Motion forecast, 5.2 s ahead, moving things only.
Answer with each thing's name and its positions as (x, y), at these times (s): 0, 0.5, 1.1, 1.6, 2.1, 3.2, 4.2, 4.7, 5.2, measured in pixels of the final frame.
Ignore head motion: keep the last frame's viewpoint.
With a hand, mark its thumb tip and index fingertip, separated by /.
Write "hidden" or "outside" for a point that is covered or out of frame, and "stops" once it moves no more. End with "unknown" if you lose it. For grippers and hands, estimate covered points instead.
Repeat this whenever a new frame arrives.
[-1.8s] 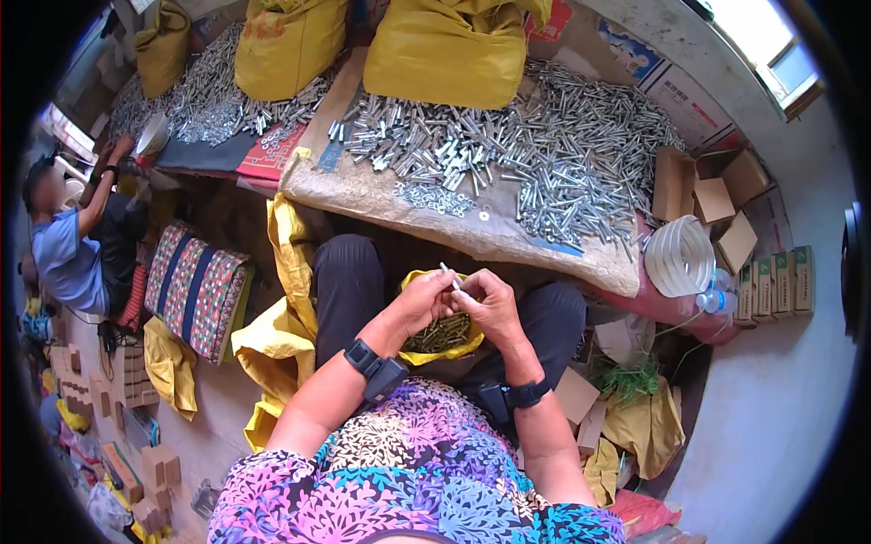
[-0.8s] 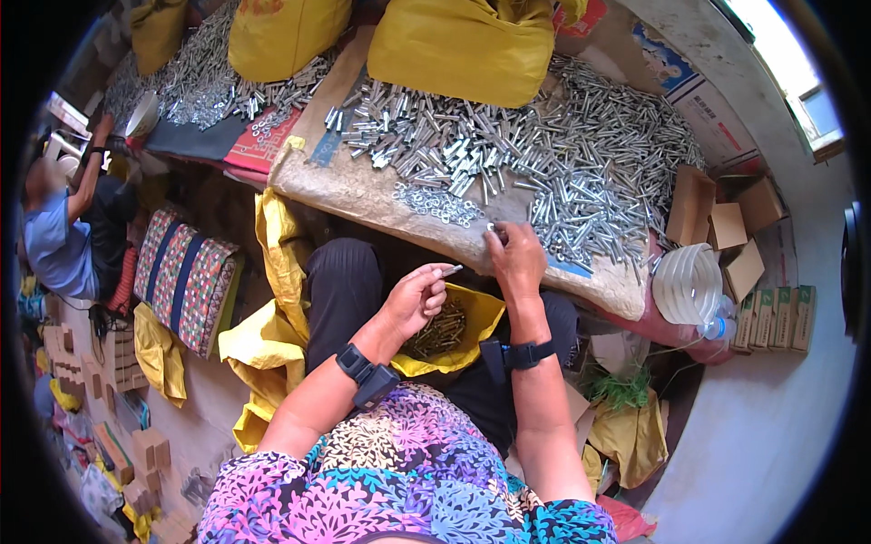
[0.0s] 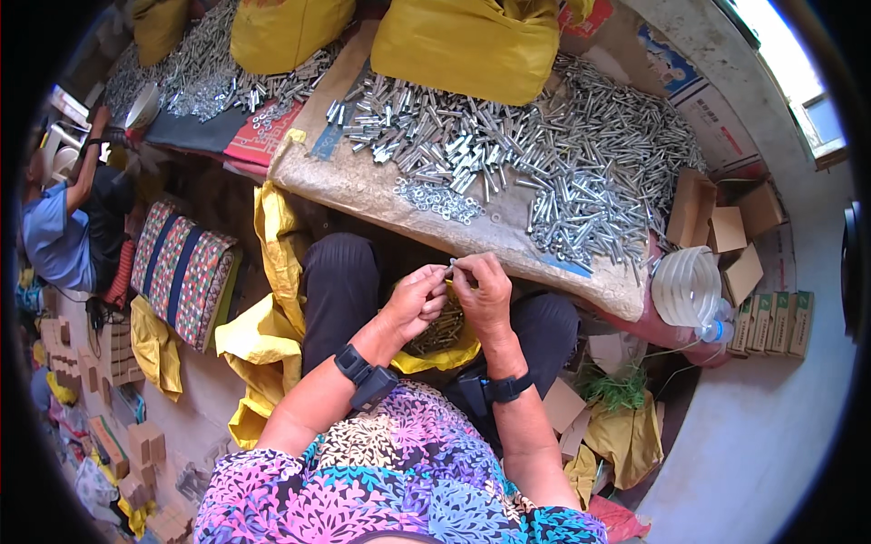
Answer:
silver expansion bolt: (449, 271) (441, 259) (441, 264) (453, 279) (459, 280) (454, 286) (458, 314) (466, 313) hidden
left hand: (440, 270)/(446, 275) (431, 260)/(438, 266) (431, 265)/(436, 270) (445, 277)/(449, 281) (450, 279)/(455, 280) (448, 283)/(449, 287) (458, 312)/(456, 321) (456, 308)/(458, 317) (451, 302)/(455, 289)
right hand: (461, 269)/(463, 265) (470, 243)/(474, 237) (482, 238)/(487, 239) (465, 277)/(466, 274) (533, 248)/(538, 238) (476, 279)/(472, 269) (464, 307)/(475, 311) (502, 300)/(480, 268) (512, 264)/(513, 254)

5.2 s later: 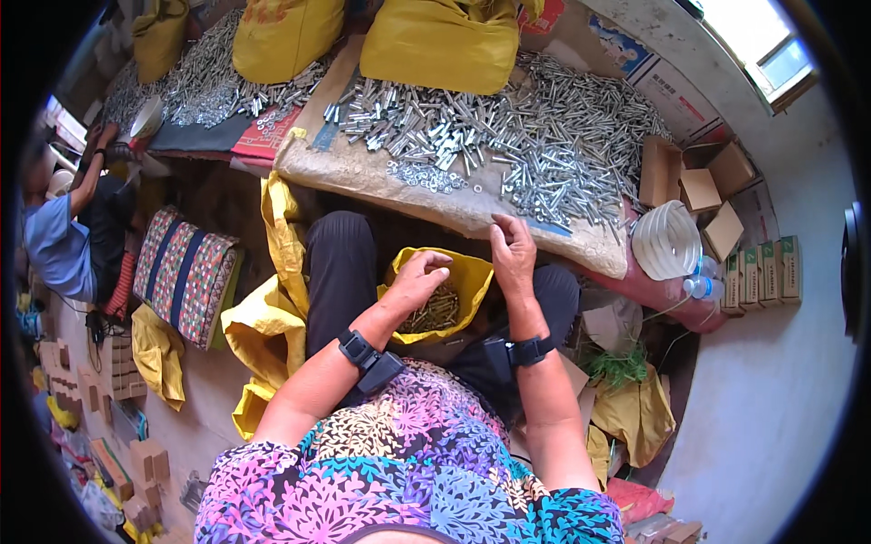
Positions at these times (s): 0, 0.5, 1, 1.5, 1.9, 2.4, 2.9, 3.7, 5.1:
silver expansion bolt: hidden hidden (514, 190) (519, 199) (500, 205) (464, 230) (443, 246) (452, 239) (445, 236)
metal bolt sleeve: hidden hidden hidden hidden (465, 197) (452, 227) (443, 253) (447, 242) (441, 241)
left hand: (445, 271)/(447, 261) (449, 188)/(449, 183) (454, 176)/(443, 170) (451, 178)/(443, 171) (460, 202)/(462, 195) (459, 230)/(462, 230) (447, 242)/(453, 251) (447, 239)/(456, 241) (438, 235)/(442, 241)
right hand: (496, 228)/(496, 219) (510, 202)/(503, 198) (509, 190)/(512, 180) (511, 197)/(515, 188) (511, 207)/(518, 201) (478, 237)/(481, 231) (473, 247)/(475, 243) (473, 220)/(476, 218) (458, 234)/(458, 229)

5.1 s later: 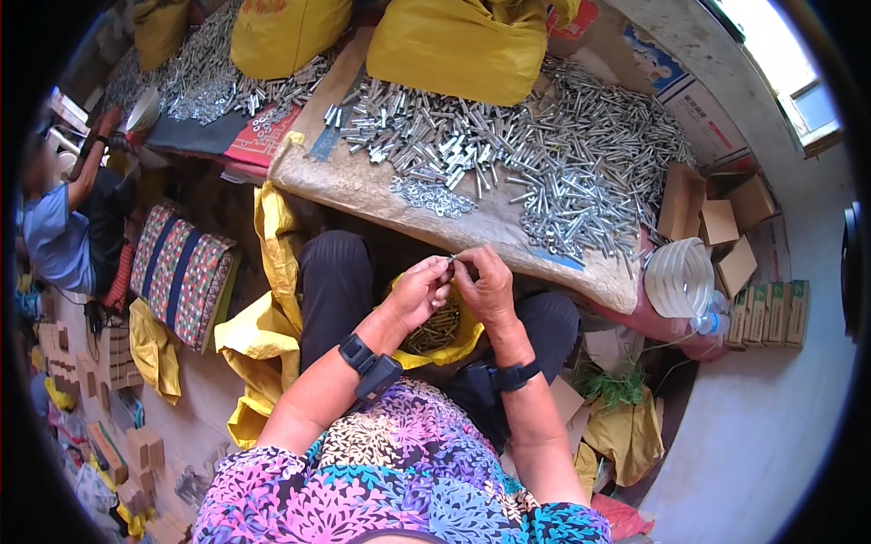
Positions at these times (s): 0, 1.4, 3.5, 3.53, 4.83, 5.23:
silver expansion bolt: (449, 262) (454, 266) (450, 279) (451, 279) hidden (477, 308)
left hand: (441, 260)/(446, 267) (445, 263)/(450, 270) (443, 274)/(446, 280) (445, 275)/(448, 281) (471, 299)/(472, 306) (477, 309)/(481, 305)
right hand: (463, 262)/(463, 257) (466, 261)/(466, 258) (460, 279)/(456, 267) (461, 280)/(456, 267) (484, 270)/(462, 267) (511, 268)/(495, 249)

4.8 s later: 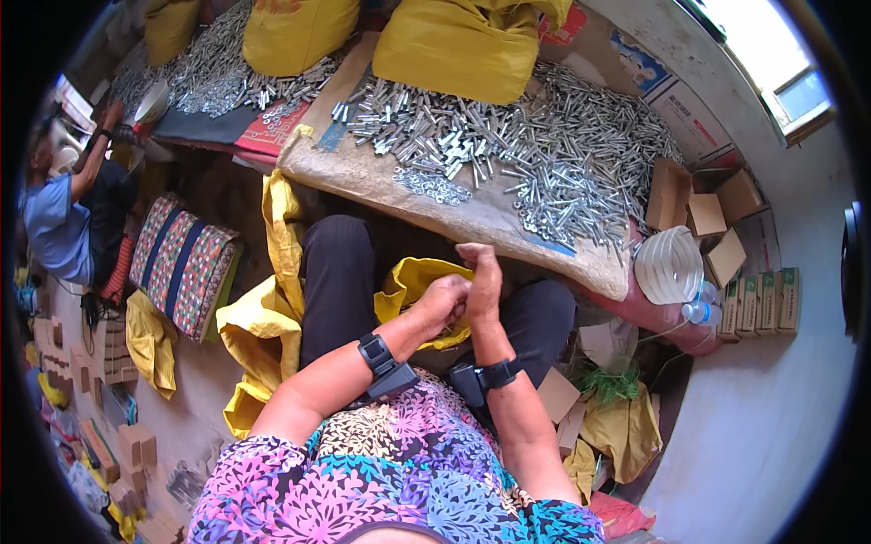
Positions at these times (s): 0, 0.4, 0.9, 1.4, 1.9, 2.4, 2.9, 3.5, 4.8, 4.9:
tall yellow woven sack: (283, 234) (283, 234) (283, 234) (283, 234) (283, 234) (283, 234) (298, 252) (300, 288) (307, 333) (304, 334)
left hand: (467, 284)/(468, 291) (473, 294)/(476, 292) (413, 250)/(420, 243) (391, 227)/(407, 223) (386, 226)/(403, 222) (327, 233)/(341, 220) (309, 264)/(298, 234) (321, 333)/(339, 297) (314, 305)/(312, 291) (313, 305)/(310, 292)
right hand: (479, 252)/(458, 252) (505, 251)/(489, 235) (487, 252)/(481, 245) (504, 253)/(497, 247) (510, 263)/(505, 255) (499, 258)/(493, 250) (449, 243)/(444, 236) (310, 264)/(317, 228) (298, 312)/(286, 304) (297, 312)/(283, 303)

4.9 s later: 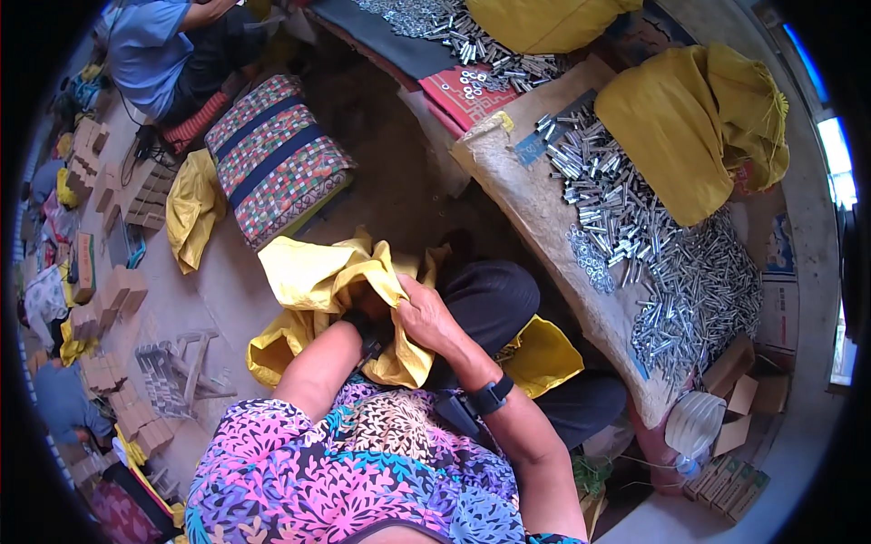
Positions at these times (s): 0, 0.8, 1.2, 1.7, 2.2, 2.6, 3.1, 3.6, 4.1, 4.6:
tall yellow woven sack: (385, 313) (396, 346) (396, 371) (392, 409) (375, 413) (351, 468) (426, 373) (405, 280) (386, 271) (377, 267)
right hand: (403, 302)/(389, 282) (394, 425)/(344, 412) (384, 447)/(341, 441) (378, 469)/(339, 461) (364, 481)/(324, 473) outside (394, 459)/(357, 457) (442, 321)/(436, 290) (497, 358)/(487, 343) (516, 393)/(507, 378)

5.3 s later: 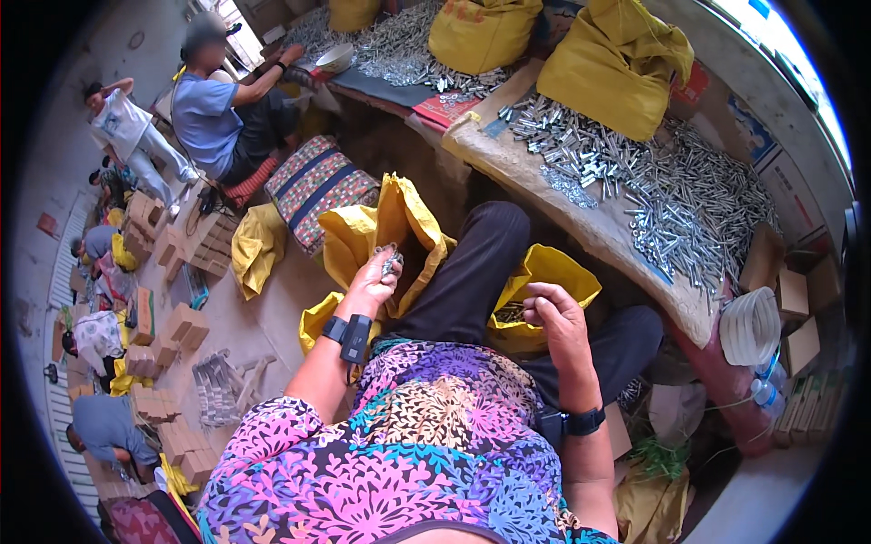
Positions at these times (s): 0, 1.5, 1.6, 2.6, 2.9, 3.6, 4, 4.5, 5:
handful of flat washers: (391, 265) (640, 200) (643, 202) (634, 197) stops
small pile of spring washers: (569, 188) (569, 188) (569, 188) (569, 188) (577, 189) (601, 210) (600, 211) (601, 217) (603, 220)
left hand: (390, 248)/(388, 249) (627, 207)/(623, 198) (630, 213)/(628, 204) (560, 191)/(541, 160) (590, 203)/(561, 165) (605, 207)/(598, 168) (596, 195)/(594, 169) (586, 194)/(569, 165) (597, 205)/(579, 168)
right hand: (541, 299)/(530, 288) (621, 283)/(615, 273) (621, 283)/(615, 273) (665, 273)/(685, 265) (650, 251)/(682, 252) (640, 237)/(669, 229) (646, 235)/(662, 222) (644, 234)/(675, 233) (631, 205)/(661, 201)

